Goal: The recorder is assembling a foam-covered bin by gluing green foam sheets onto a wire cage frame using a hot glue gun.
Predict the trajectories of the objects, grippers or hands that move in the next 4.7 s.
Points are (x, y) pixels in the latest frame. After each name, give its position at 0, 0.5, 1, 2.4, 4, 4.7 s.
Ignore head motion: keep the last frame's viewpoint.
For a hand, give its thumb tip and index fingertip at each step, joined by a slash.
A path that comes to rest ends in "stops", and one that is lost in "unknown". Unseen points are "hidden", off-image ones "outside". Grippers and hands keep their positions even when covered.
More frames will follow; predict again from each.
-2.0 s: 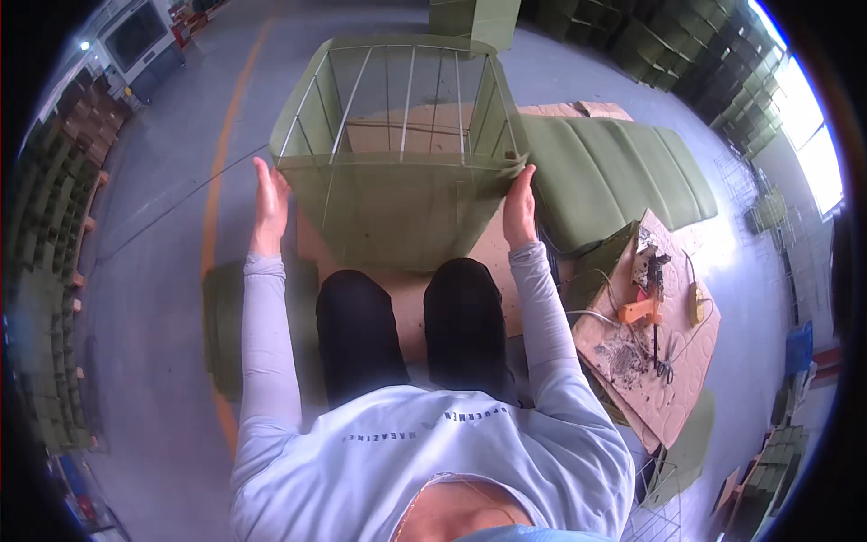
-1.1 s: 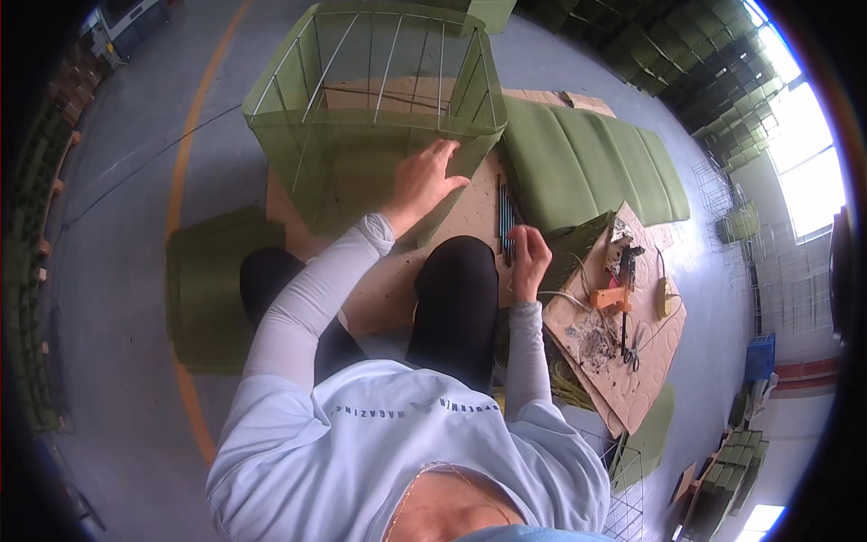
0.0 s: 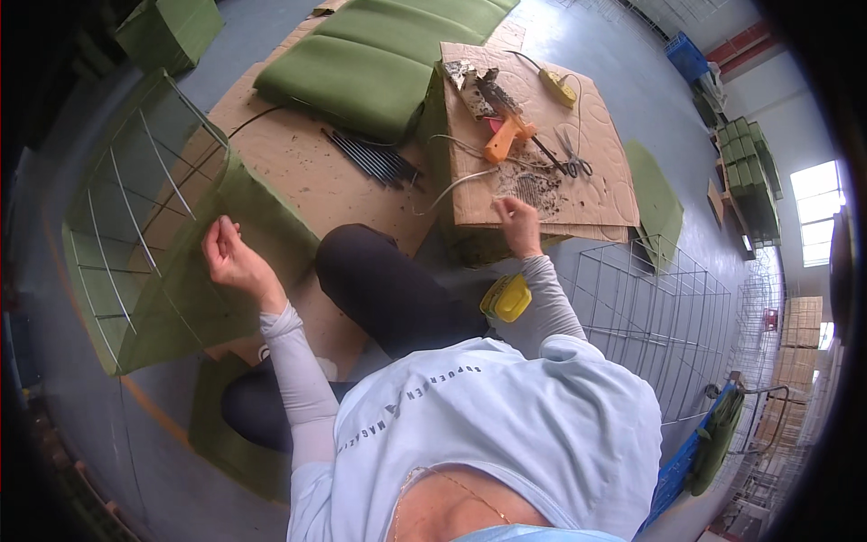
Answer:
wire cage bin covered in green foam: (169, 230) (169, 230) (169, 230) (169, 230) (169, 230) (166, 248)
black-handled scissors: (573, 159) (577, 161) (579, 157) (272, 224) (612, 168) (586, 184)
left hand: (222, 220)/(220, 220) (218, 250)/(215, 244) (224, 259)/(221, 251) (262, 279)/(254, 270) (234, 257)/(231, 256) (186, 255)/(170, 241)
right hand: (497, 201)/(502, 204) (571, 158)/(581, 150) (579, 157)/(586, 150) (287, 196)/(315, 209) (607, 179)/(614, 176) (549, 142)/(555, 137)

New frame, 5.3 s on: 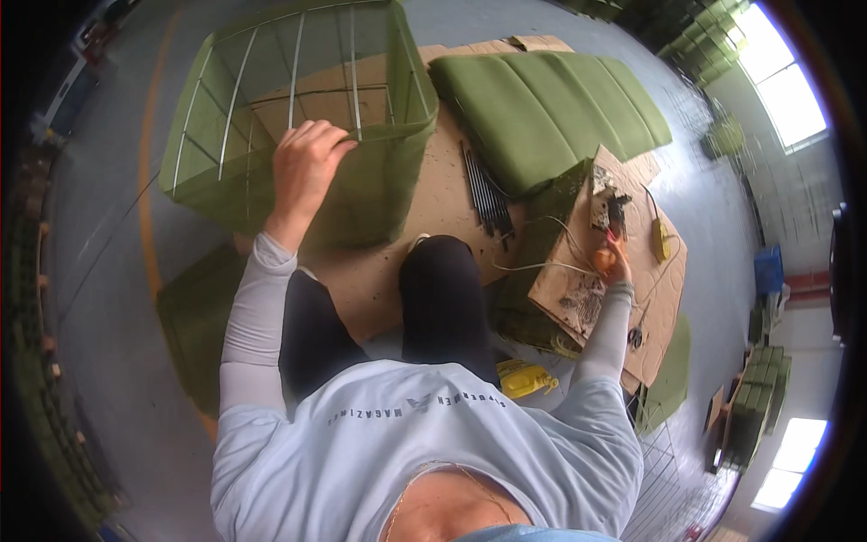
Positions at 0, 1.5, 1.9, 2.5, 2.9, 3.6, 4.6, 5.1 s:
wire cage bin covered in green foam: (309, 125) (295, 121) (291, 124) (291, 121) (287, 120) (281, 111) (286, 116) (288, 119)
orange hot glue gun: (608, 247) (322, 93) (262, 116) (258, 124) (245, 124) (224, 124) (220, 125) (258, 116)
left hand: (344, 146)/(335, 141) (234, 207)/(233, 195) (223, 216)/(221, 206) (213, 216)/(209, 207) (202, 214)/(197, 203) (196, 217)/(190, 205) unknown
right hand: (603, 239)/(604, 242) (356, 128)/(342, 127) (296, 145)/(298, 152) (292, 145)/(294, 154) (274, 144)/(285, 156) (249, 142)/(261, 151) (234, 147)/(245, 157) (282, 136)/(290, 143)

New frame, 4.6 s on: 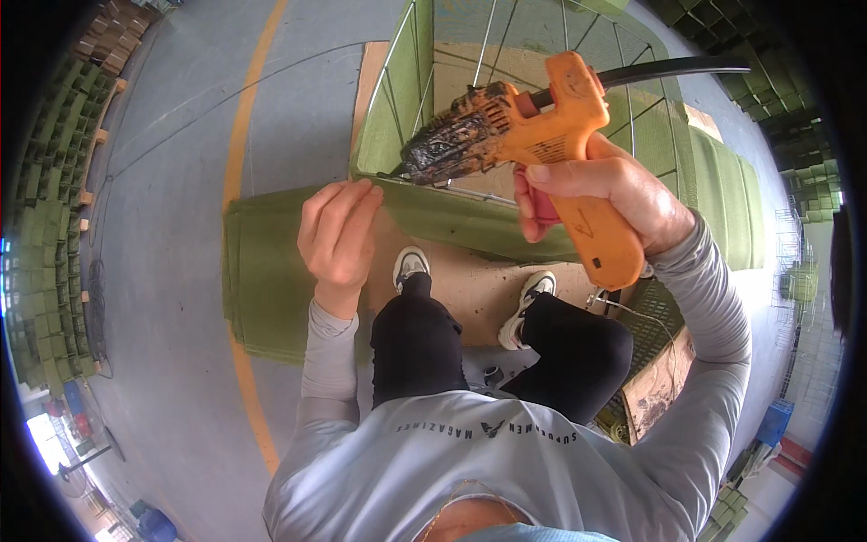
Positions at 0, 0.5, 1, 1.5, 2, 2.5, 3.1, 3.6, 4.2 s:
wire cage bin covered in green foam: (507, 109) (511, 114) (516, 117) (517, 120) (524, 121) (531, 123) (535, 124) stops
orange hot glue gun: (549, 142) (600, 170) (625, 191) (646, 206) (666, 224) (680, 237) (692, 254) (698, 263) (693, 253)
right hand: (533, 175)/(518, 181) (596, 205)/(573, 197) (622, 225)/(599, 221) (641, 237)/(621, 234) (659, 256)/(641, 252) (674, 266)/(656, 263) (685, 282)/(668, 278) (697, 291)/(672, 275) (689, 281)/(665, 271)

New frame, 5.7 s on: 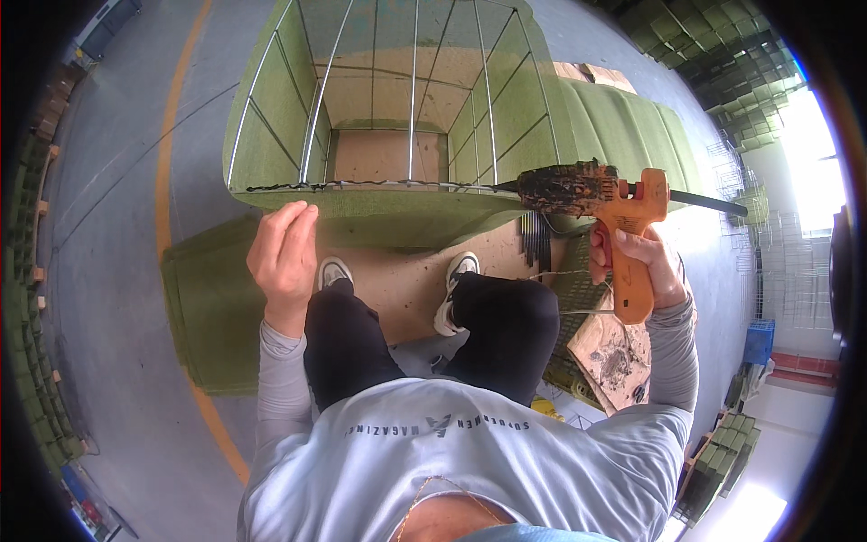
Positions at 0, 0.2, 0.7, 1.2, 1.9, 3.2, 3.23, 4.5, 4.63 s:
orange hot glue gun: (620, 209) (626, 211) (638, 212) (644, 212) (663, 201) (668, 221) (667, 222) (664, 183) (662, 183)
right hand: (616, 232)/(597, 224) (621, 234)/(602, 228) (631, 235)/(616, 232) (635, 237)/(624, 228) (651, 232)/(644, 213) (651, 252)/(644, 231) (649, 253)/(645, 230) (646, 212)/(644, 197) (645, 210)/(643, 192)

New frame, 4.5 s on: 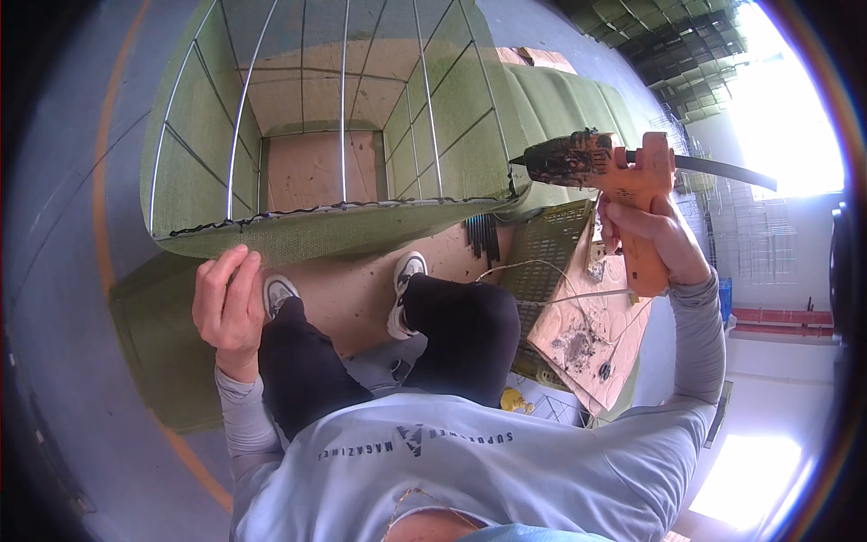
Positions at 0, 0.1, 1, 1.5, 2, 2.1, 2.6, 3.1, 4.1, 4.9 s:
wire cage bin covered in green foam: (328, 125) (328, 125) (325, 124) (323, 123) (320, 124) (322, 123) (320, 123) (316, 124) (312, 117) (312, 112)
orange hot glue gun: (626, 179) (624, 179) (615, 149) (609, 133) (598, 117) (598, 116) (597, 108) (595, 101) (585, 75) (575, 63)
right hand: (608, 211)/(603, 193) (607, 210)/(602, 187) (602, 179)/(595, 171) (595, 159)/(589, 153) (584, 142)/(581, 136) (584, 140)/(580, 133) (585, 129)/(580, 130) (582, 119)/(576, 120) (570, 91)/(568, 98) (559, 77)/(557, 83)

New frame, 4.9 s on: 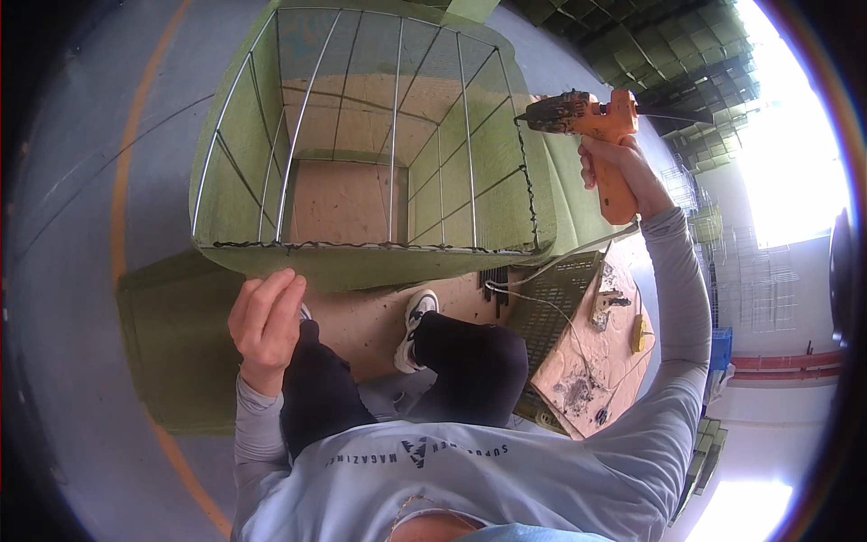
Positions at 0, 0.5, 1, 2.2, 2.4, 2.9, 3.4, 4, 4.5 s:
orange hot glue gun: (600, 127) (593, 113) (597, 115) (601, 130) (604, 131) (599, 122) (590, 103) (591, 104) (600, 120)
right hand: (585, 141)/(582, 145) (577, 124)/(576, 129) (579, 126)/(579, 133) (587, 143)/(584, 148) (588, 147)/(586, 149) (583, 133)/(578, 140) (571, 112)/(570, 121) (572, 112)/(573, 122) (581, 130)/(582, 140)

